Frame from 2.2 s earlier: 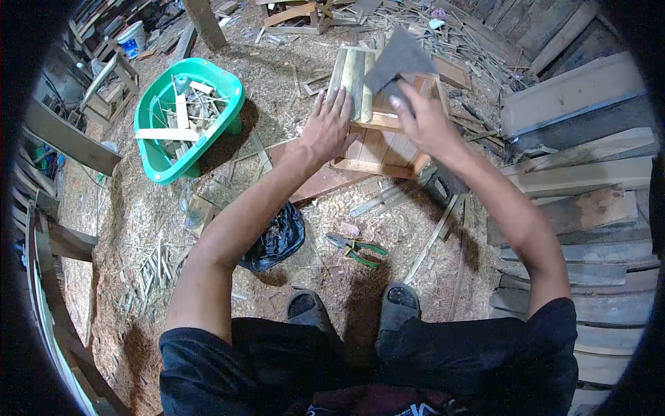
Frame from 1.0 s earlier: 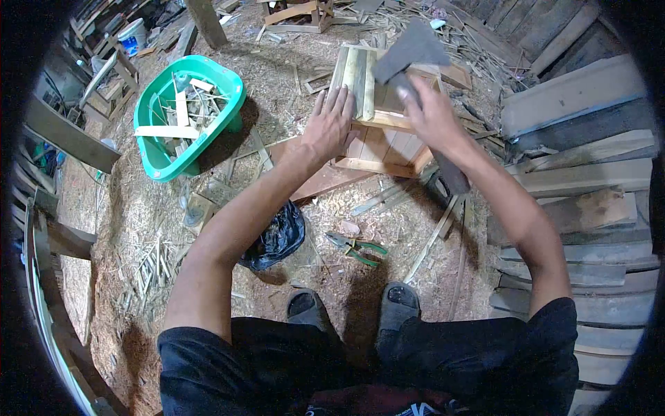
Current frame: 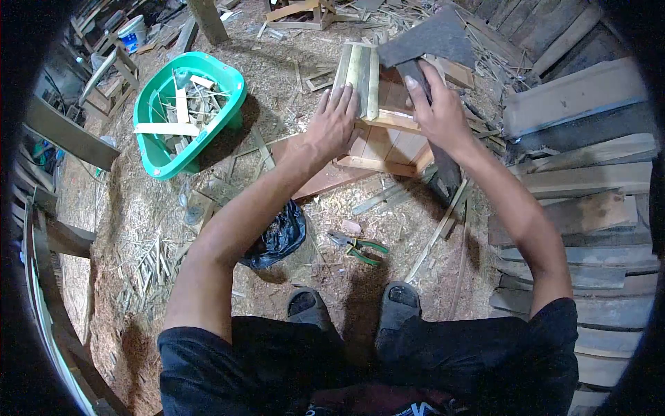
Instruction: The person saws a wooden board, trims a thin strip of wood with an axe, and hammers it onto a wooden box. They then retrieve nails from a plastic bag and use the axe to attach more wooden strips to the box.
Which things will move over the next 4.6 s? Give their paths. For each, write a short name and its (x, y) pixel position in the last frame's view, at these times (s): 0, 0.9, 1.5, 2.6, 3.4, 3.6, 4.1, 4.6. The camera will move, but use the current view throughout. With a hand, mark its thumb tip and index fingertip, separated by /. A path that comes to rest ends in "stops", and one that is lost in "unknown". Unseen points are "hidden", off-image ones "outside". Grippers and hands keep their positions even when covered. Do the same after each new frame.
axe with dark handle: (426, 88) (409, 181) (385, 202) stops
slatted wooden box: (390, 114) (395, 110) (391, 108) (384, 93) (362, 112) (356, 113) (366, 124) (365, 124)
left hand: (358, 128)/(353, 91) (343, 137)/(353, 99) (332, 132)/(311, 106) (333, 149)/(330, 133) (331, 111)/(314, 93) (324, 115)/(315, 94) (320, 120)/(317, 112) (302, 152)/(310, 147)
right hand: (408, 85)/(413, 69) (384, 187)/(391, 174) (416, 119)/(419, 106) (392, 103)/(413, 103) (403, 82)/(414, 72) (404, 101)/(418, 96) (404, 115)/(417, 93) (365, 177)/(358, 168)

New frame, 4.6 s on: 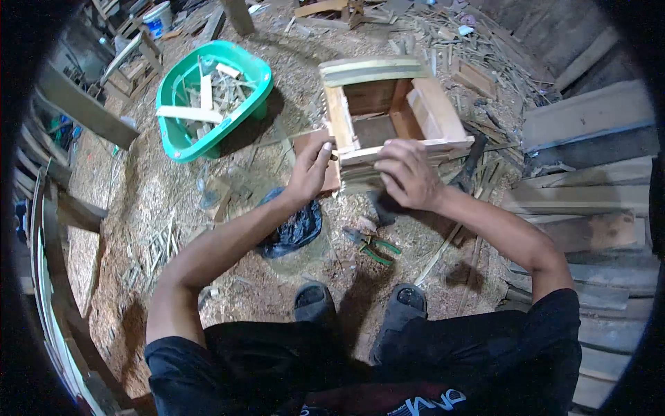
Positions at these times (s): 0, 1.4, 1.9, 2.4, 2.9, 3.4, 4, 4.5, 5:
long thin wooden strip: hidden (483, 210) (483, 210) (483, 210) (487, 209) (487, 210) (517, 209) (475, 81) (426, 26)
left hand: (327, 145)/(335, 142) (445, 235)/(455, 222) (436, 236)/(440, 230) (438, 240)/(438, 235) (429, 239)/(432, 233) (434, 243)/(437, 238) (468, 196)/(468, 193) (418, 17)/(415, 19) (317, 3)/(322, 3)
right hand: (387, 175)/(381, 165) (476, 233)/(487, 224) (460, 234)/(466, 238) (469, 225)/(482, 219) (465, 239)/(475, 229) (474, 229)/(481, 227) (518, 209)/(513, 208) (533, 152)/(529, 155) (519, 68)/(514, 75)

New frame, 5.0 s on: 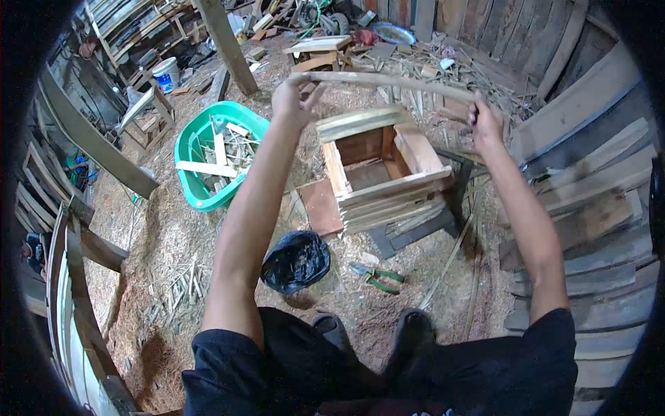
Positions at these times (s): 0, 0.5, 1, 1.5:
long thin wooden strip: (391, 80) (383, 129) (375, 129) (378, 129)
left hand: (304, 76)/(308, 75) (316, 144)/(317, 154) (316, 145)/(320, 152) (318, 144)/(321, 149)
right hand: (476, 94)/(473, 102) (444, 114)/(444, 114) (432, 118)/(436, 114) (434, 117)/(439, 113)

